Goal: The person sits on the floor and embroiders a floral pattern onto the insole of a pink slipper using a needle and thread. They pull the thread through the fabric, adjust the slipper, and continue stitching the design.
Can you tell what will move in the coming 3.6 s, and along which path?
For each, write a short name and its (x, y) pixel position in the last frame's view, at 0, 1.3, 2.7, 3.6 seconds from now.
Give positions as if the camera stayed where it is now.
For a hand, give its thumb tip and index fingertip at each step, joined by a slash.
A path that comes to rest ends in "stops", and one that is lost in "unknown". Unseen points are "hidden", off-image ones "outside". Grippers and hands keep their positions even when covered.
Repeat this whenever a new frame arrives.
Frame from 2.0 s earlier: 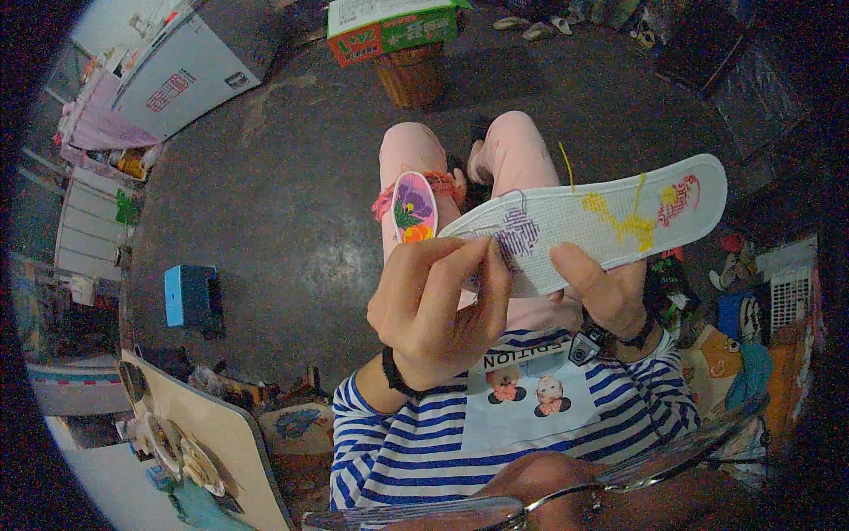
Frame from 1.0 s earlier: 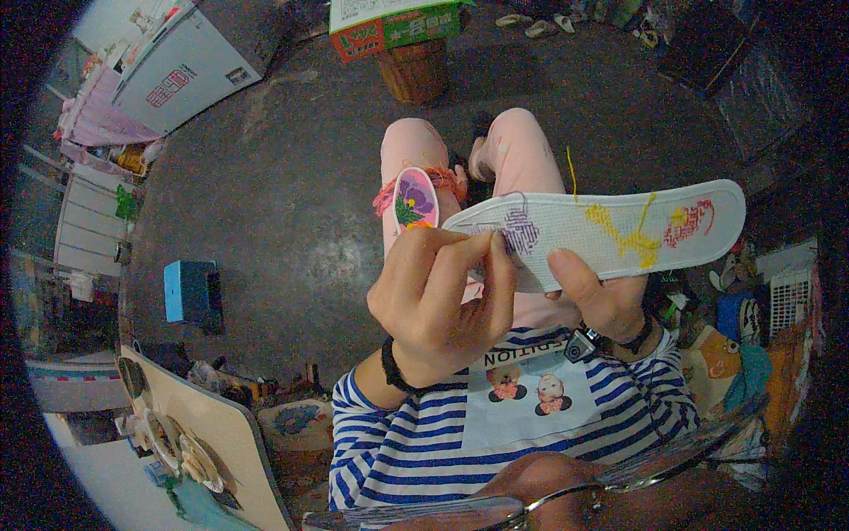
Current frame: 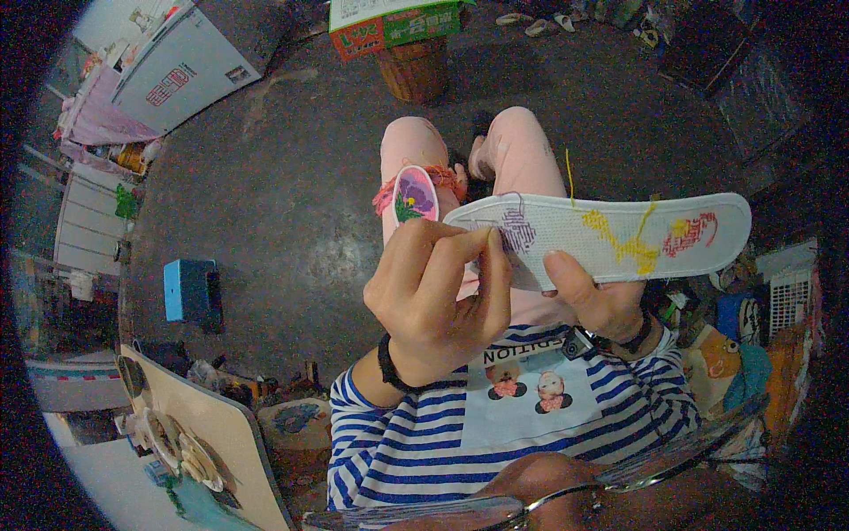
white embroidered insole: (594, 240) (596, 199) (612, 193) (627, 185)
needle with purple thread: (495, 226) (509, 209) (533, 197) (551, 191)
left hand: (488, 240)/(486, 234) (499, 222)/(496, 207) (524, 206)/(524, 196) (541, 202)/(547, 191)
right hand: (549, 268)/(541, 222) (580, 227)/(571, 186) (585, 217)/(591, 175) (597, 213)/(604, 155)

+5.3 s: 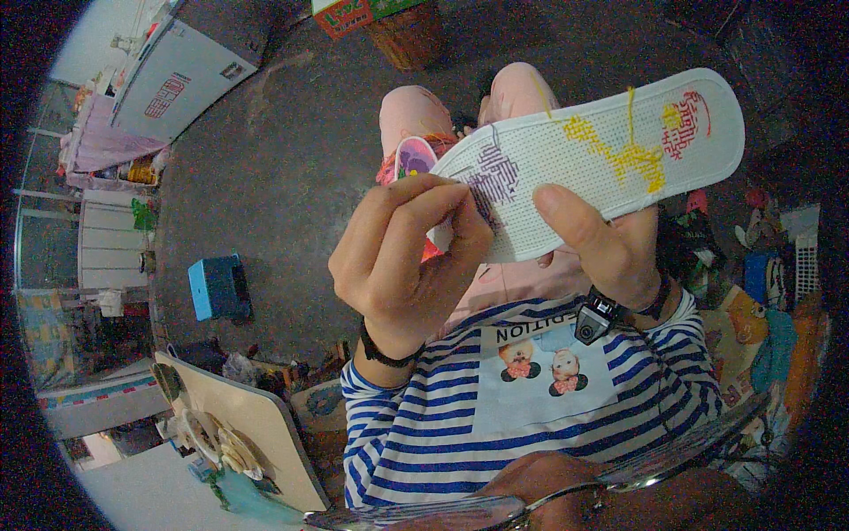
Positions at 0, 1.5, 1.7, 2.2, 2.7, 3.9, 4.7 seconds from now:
white embroidered insole: (590, 161) (603, 158) (622, 290) outside (532, 515) (586, 226) (604, 225)
needle with purple thread: (470, 185) hidden hidden hidden hidden (397, 238) (416, 204)
left hand: (457, 196)/(451, 186) (457, 207)/(442, 200) (406, 346)/(364, 344) outside outside/(234, 527) (396, 251)/(379, 258) (415, 224)/(400, 226)
right hand: (541, 199)/(557, 117) (555, 211)/(554, 137) (573, 309)/(557, 212) outside outside/(497, 506) (514, 287)/(505, 185) (506, 249)/(498, 190)

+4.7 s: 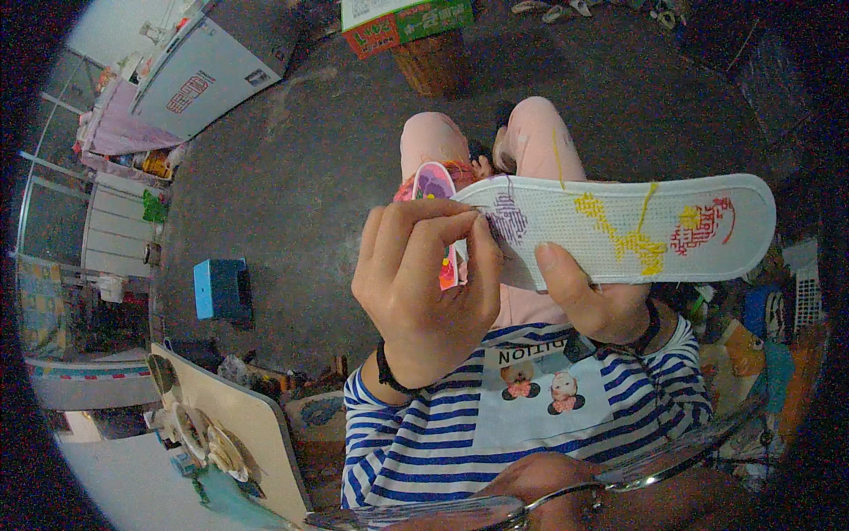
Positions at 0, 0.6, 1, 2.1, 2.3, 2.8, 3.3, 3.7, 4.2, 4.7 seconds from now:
white embroidered insole: (614, 231) (615, 231) (617, 232) (614, 212) (621, 213) (627, 218) (627, 221) (625, 222) (629, 220) (632, 222)
needle with purple thread: (479, 210) (487, 208) (488, 206) (495, 199) (500, 199) (508, 201) stops
left hand: (473, 226)/(468, 225) (481, 221)/(477, 221) (481, 217)/(477, 217) (488, 213)/(487, 207) (492, 213)/(491, 208) (500, 216)/(500, 211) (500, 213)/(501, 207) (497, 217)/(496, 212) (499, 215)/(499, 210) (502, 214)/(502, 208)
right hand: (544, 247)/(541, 203) (547, 250)/(543, 217) (546, 251)/(542, 210) (554, 232)/(553, 187) (559, 232)/(552, 185) (561, 244)/(567, 196) (557, 242)/(569, 190) (557, 248)/(559, 201) stops

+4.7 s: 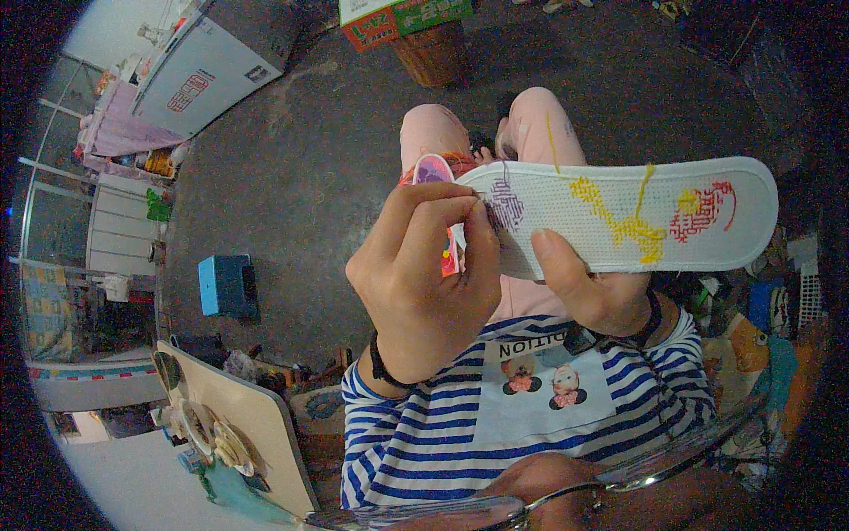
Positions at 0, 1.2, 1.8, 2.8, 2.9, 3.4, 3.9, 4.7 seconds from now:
white embroidered insole: (616, 218) hidden (622, 237) (546, 144) (542, 127) (528, 114) (526, 117) (539, 89)
left hand: (473, 210)/(470, 205) (461, 219)/(456, 211) (449, 261)/(440, 239) (511, 272)/(495, 240) (513, 261)/(495, 231) (524, 228)/(502, 204) (525, 247)/(503, 227) (521, 291)/(480, 271)

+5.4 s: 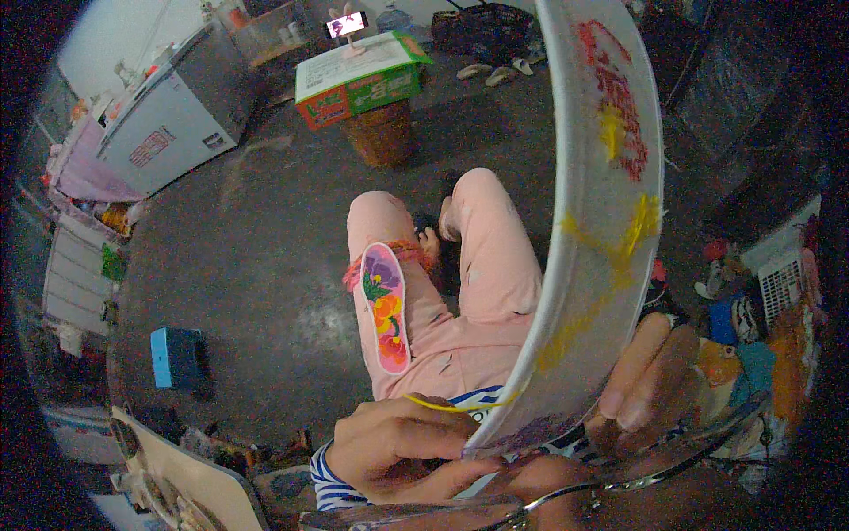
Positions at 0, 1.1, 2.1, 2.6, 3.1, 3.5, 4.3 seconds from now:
white embroidered insole: (600, 246) (619, 245) (498, 275) (508, 305) (603, 320) (606, 287) (522, 250)
left hand: (494, 462)/(477, 438) (493, 432)/(475, 416) (477, 379)/(459, 352) (475, 417)/(464, 380) (498, 497)/(500, 478) (516, 462)/(519, 441) (497, 339)/(485, 316)
right hand: (564, 455)/(583, 447) (561, 379)/(571, 365) (515, 374)/(493, 372) (483, 411)/(493, 405) (497, 509)/(538, 498) (508, 493)/(563, 462) (530, 316)/(541, 308)

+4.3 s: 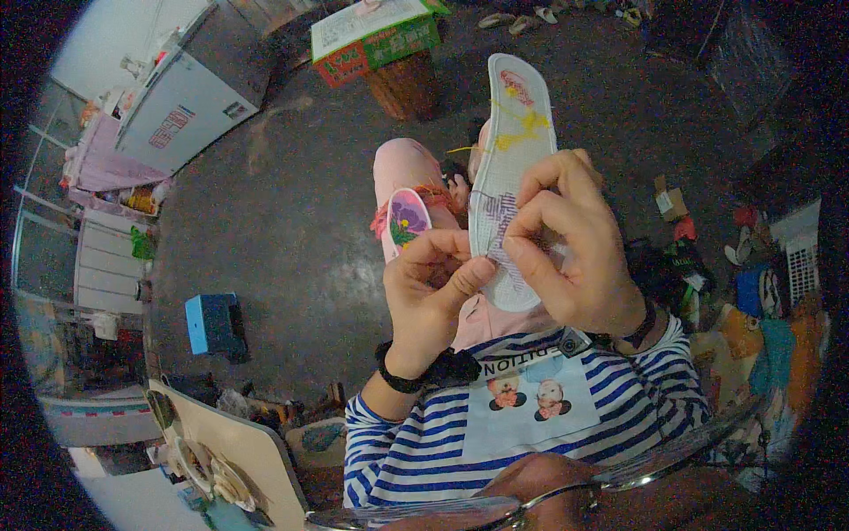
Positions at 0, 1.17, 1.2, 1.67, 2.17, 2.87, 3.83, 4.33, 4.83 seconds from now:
white embroidered insole: (511, 173) (507, 200) (507, 200) (493, 197) (486, 191) (470, 190) (459, 200) (456, 192) (470, 181)
needle with purple thread: hidden hidden hidden (479, 261) (476, 249) (461, 267) (443, 268) (433, 262) hidden
left hand: (488, 267)/(477, 244) (478, 300)/(478, 291) (477, 298)/(476, 290) (460, 271)/(459, 264) (455, 260)/(453, 251) (447, 280)/(444, 266) (432, 274)/(430, 262) (437, 266)/(418, 243) (452, 247)/(421, 229)
right hand: (520, 242)/(531, 233) (503, 299)/(518, 281) (502, 297)/(515, 279) (506, 259)/(506, 243) (510, 245)/(517, 231) (485, 268)/(486, 260) (463, 278)/(461, 269) (456, 266)/(460, 257) (484, 235)/(488, 226)

